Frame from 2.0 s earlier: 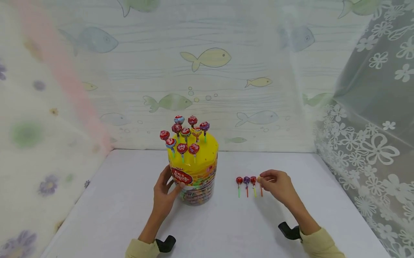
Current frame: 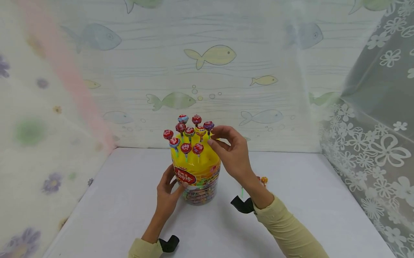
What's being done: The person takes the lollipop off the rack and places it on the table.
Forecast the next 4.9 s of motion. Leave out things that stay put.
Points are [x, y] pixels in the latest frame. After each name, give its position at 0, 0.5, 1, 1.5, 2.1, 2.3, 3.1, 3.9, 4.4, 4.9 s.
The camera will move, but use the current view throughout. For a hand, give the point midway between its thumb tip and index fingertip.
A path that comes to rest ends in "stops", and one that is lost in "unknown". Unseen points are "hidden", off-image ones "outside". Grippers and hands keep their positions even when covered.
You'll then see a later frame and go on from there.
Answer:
purple lollipop with green stick: [209, 128] [209, 128] [208, 127] [209, 128] [214, 126] [219, 128] [243, 141] [262, 161] [269, 170] [272, 175]
right hand: [209, 136] [205, 138] [209, 132] [208, 130] [212, 127] [216, 129] [239, 141] [257, 160] [265, 169] [269, 175]

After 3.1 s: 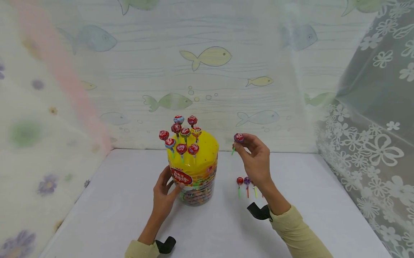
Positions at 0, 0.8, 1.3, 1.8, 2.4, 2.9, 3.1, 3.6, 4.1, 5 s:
purple lollipop with green stick: [237, 141] [256, 161] [262, 169] [266, 174] [263, 179] [264, 182] stops
right hand: [235, 141] [253, 161] [262, 169] [266, 175] [265, 179] [266, 184] [268, 185] [251, 169] [221, 149] [192, 150]

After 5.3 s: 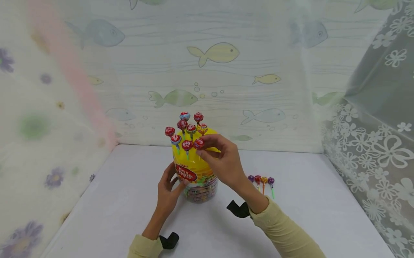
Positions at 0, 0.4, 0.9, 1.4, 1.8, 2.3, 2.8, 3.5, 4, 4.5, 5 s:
red lollipop with yellow stick: [199, 145] [208, 141] [243, 150] [267, 159] [275, 166] [279, 175] [277, 183] stops
right hand: [197, 146] [207, 141] [241, 150] [265, 159] [273, 165] [278, 175] [276, 184] [276, 185] [278, 186] [275, 180] [240, 173]

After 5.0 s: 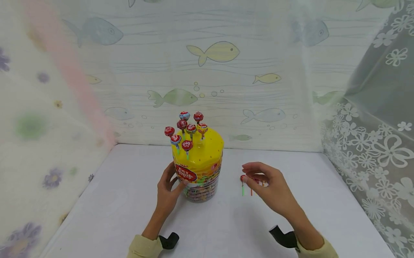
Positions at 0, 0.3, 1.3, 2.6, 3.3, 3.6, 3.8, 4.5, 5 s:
dark red lollipop with green stick: [187, 148] [187, 148] [187, 148] [219, 155] [243, 166] [250, 171] [252, 175] [249, 189] [248, 193]
right hand: [241, 173] [212, 169] [186, 149] [219, 156] [241, 167] [248, 173] [250, 176] [249, 188] [247, 194]

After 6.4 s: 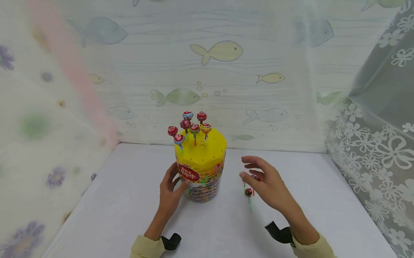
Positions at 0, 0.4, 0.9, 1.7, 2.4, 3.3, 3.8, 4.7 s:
yellow lollipop with yellow stick: [206, 130] [206, 130] [206, 130] [206, 131] [226, 131] [242, 152] [248, 163] [256, 181]
right hand: [239, 167] [224, 140] [208, 134] [204, 132] [224, 130] [241, 152] [246, 163] [255, 181]

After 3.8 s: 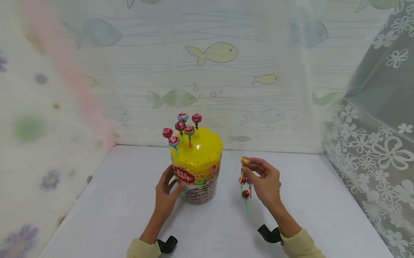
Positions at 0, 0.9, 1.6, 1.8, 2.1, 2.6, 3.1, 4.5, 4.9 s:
yellow lollipop with yellow stick: [245, 164] [253, 183] [254, 193] [253, 194] [252, 195] [251, 194] [252, 196] hidden hidden
right hand: [243, 164] [252, 182] [253, 193] [252, 193] [251, 194] [251, 195] [251, 196] [205, 146] [192, 144]

